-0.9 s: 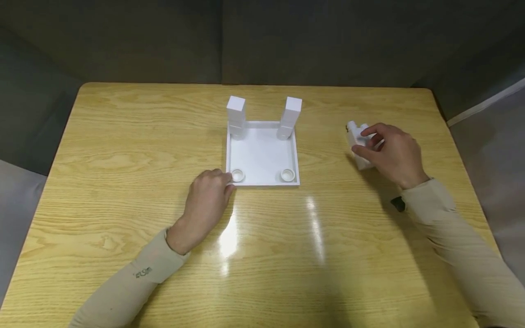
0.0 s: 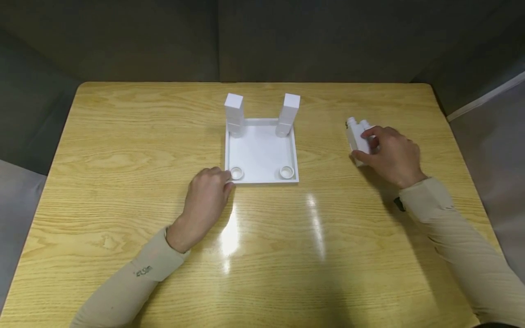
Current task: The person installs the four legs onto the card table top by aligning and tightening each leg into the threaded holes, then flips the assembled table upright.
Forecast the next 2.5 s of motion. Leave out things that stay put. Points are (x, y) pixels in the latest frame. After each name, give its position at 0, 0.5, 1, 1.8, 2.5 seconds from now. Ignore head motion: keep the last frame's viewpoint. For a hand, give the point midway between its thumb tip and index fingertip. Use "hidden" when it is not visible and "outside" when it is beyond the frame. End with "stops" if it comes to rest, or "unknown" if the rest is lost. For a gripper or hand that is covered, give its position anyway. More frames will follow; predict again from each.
white square table leg: (358, 142) (357, 142) (357, 143) (362, 122) hidden
right hand: (364, 146) (362, 149) (364, 146) (381, 115) unknown

